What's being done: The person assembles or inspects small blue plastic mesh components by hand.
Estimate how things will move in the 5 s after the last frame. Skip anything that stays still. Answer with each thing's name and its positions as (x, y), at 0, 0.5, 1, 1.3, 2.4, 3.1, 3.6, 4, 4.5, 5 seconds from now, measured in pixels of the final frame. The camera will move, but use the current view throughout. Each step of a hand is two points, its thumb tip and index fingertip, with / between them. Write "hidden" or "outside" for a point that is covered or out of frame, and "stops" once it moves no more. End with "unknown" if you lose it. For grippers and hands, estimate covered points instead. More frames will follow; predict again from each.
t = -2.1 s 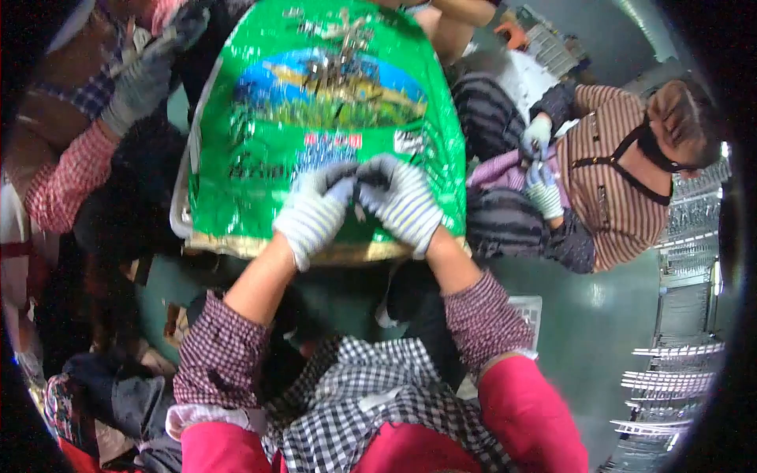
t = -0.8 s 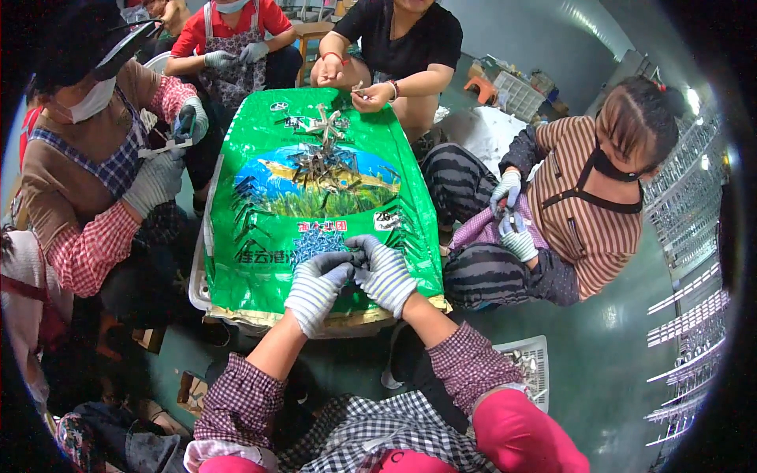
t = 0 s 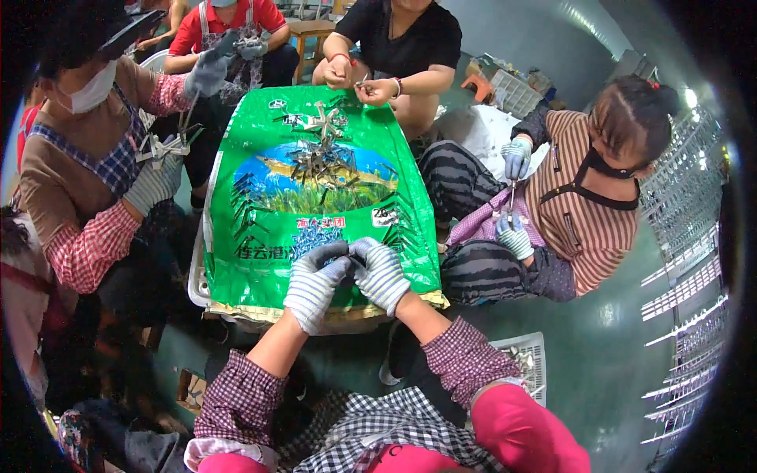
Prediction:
small dark metal clip: (352, 259) (355, 260) (399, 183) (390, 187) hidden hidden hidden hidden hidden hidden
small dark metal clip: hidden hidden hidden hidden (310, 228) (292, 236) (317, 226) (331, 293) (331, 265) (326, 255)
left hand: (347, 260)/(346, 245) (345, 258)/(341, 239) (321, 236)/(322, 223) (326, 232)/(327, 221) (301, 219)/(306, 207) (274, 221)/(285, 222) (302, 241)/(308, 218) (324, 265)/(333, 273) (318, 249)/(327, 237) (324, 247)/(331, 242)
right hand: (348, 261)/(345, 253) (355, 253)/(351, 250) (401, 181)/(406, 174) (395, 187)/(399, 177) (316, 246)/(317, 232) (308, 269)/(306, 262) (331, 243)/(324, 235) (342, 241)/(338, 236) stops

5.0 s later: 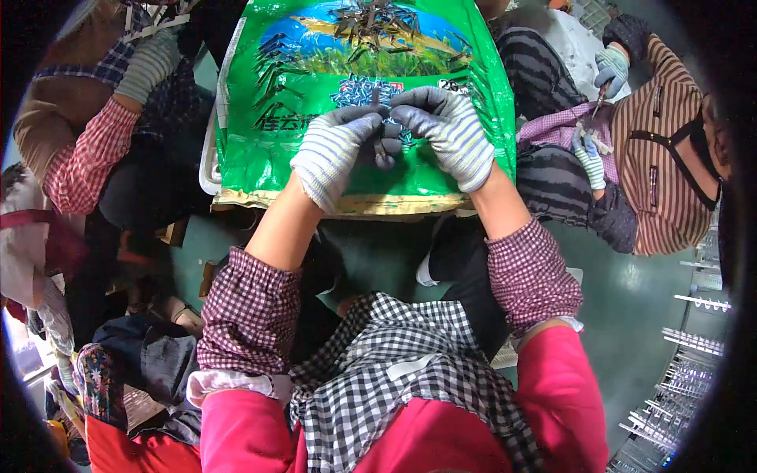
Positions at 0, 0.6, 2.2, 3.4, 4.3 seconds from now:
small dark metal clip: (378, 128) (384, 121) (387, 147) (360, 151) (266, 42)
left hand: (376, 117)/(386, 112) (379, 117)/(394, 96) (392, 133)/(393, 100) (369, 137)/(370, 126) (267, 39)/(267, 34)
right hand: (396, 115)/(394, 104) (392, 115)/(384, 105) (382, 127)/(395, 110) (394, 154)/(383, 131) (367, 204)/(357, 183)

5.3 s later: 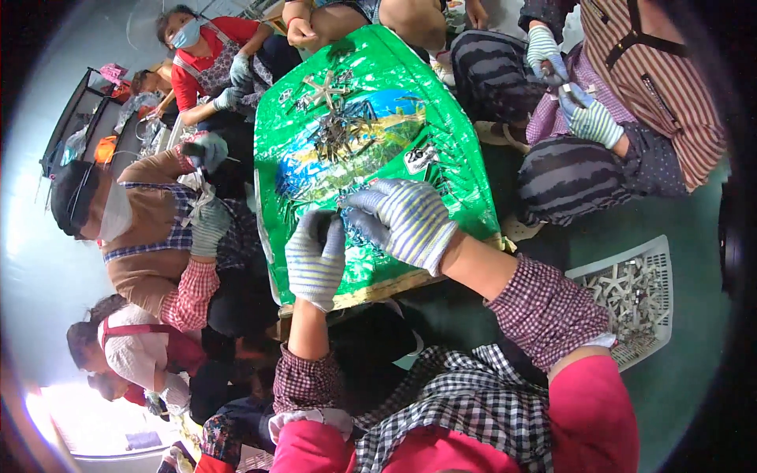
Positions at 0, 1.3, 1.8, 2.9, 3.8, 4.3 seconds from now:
small dark metal clip: (335, 214) (334, 252) (363, 245) (379, 236) (376, 238) (347, 231)
left hand: (339, 222)/(335, 217) (317, 237)/(321, 228) (339, 230)/(352, 222) (357, 230)/(361, 216) (377, 246)/(376, 229) (346, 231)/(346, 220)
right hand: (359, 212)/(358, 199) (408, 223)/(412, 224) (371, 226)/(370, 220) (380, 224)/(381, 217) (380, 235)/(379, 229) (367, 221)/(368, 211)

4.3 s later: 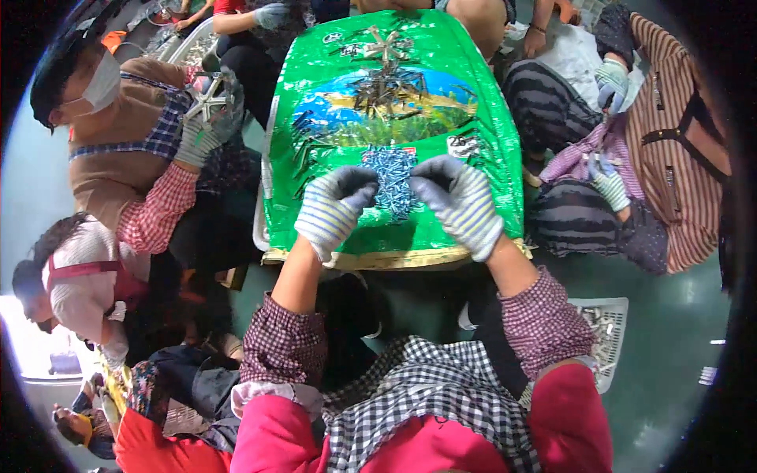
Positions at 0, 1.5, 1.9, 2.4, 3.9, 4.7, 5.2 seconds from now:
small dark metal clip: hidden (354, 58) (381, 152) (396, 182) (393, 208) (404, 215) (407, 215)
left hand: (375, 188)/(377, 177) (348, 51)/(345, 48) (365, 136)/(367, 130) (386, 180)/(388, 166) (385, 189)/(390, 178) (397, 199)/(407, 185) (403, 205)/(411, 191)
right hand: (413, 185)/(415, 176) (407, 227)/(407, 217) (424, 174)/(442, 134) (415, 186)/(407, 177) (406, 204)/(407, 196) (408, 203)/(413, 198) (410, 211)/(417, 206)

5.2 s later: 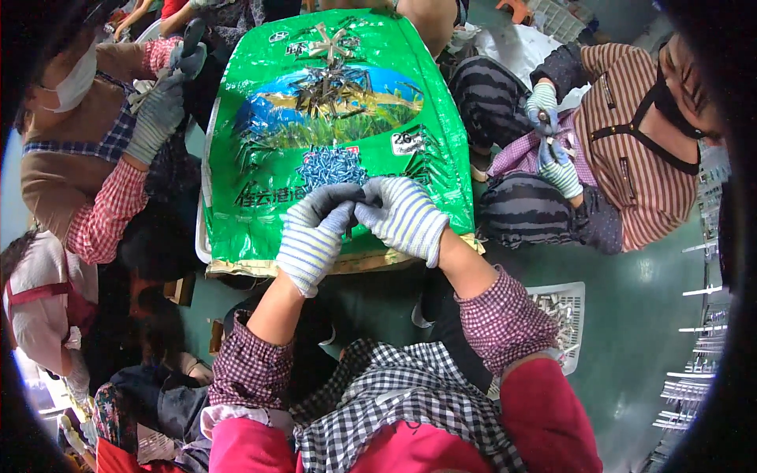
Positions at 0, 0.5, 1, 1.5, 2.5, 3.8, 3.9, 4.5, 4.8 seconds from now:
small dark metal clip: (352, 215) (354, 211) (357, 214) (334, 211) (257, 100) hidden hidden hidden hidden
small dark metal clip: hidden hidden hidden hidden hidden (340, 175) (337, 182) (302, 178) (311, 180)
left hand: (348, 205)/(356, 190) (348, 201)/(352, 183) (346, 197)/(353, 184) (329, 197)/(331, 186) (254, 100)/(254, 93) (335, 167)/(329, 154) (321, 162)/(317, 151) (304, 174)/(305, 159) (310, 177)/(315, 168)
right hand: (355, 211)/(362, 206) (353, 200)/(358, 194) (353, 194)/(363, 182) (352, 202)/(347, 187) (350, 231)/(343, 217) (366, 175)/(368, 168) (359, 182)/(361, 174) (346, 221)/(346, 209) (334, 214)/(340, 203)

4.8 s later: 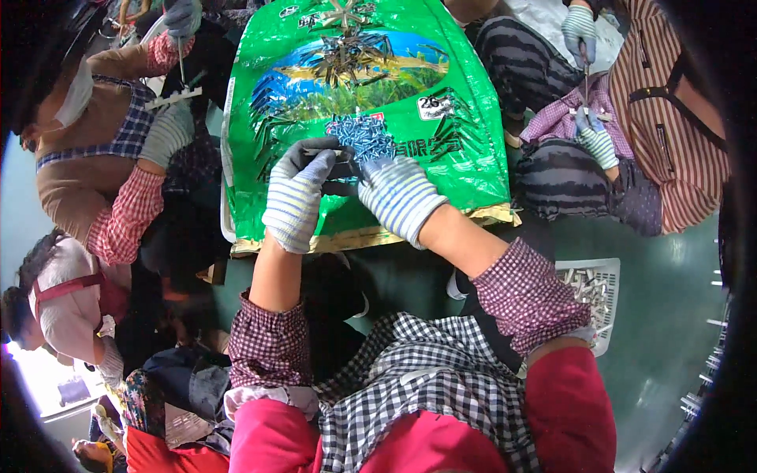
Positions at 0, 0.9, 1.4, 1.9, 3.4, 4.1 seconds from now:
small dark metal clip: (331, 154) (327, 158) (331, 165) (335, 163) (358, 182) (364, 181)
left hand: (330, 151)/(335, 141) (315, 149)/(318, 143) (316, 153)/(319, 147) (333, 162)/(337, 154) (367, 190)/(362, 172) (367, 198)/(363, 175)
right hand: (360, 187)/(366, 174) (376, 182)/(373, 178) (376, 162)/(373, 153) (371, 173)/(364, 161) (373, 176)/(371, 166) (371, 188)/(372, 177)

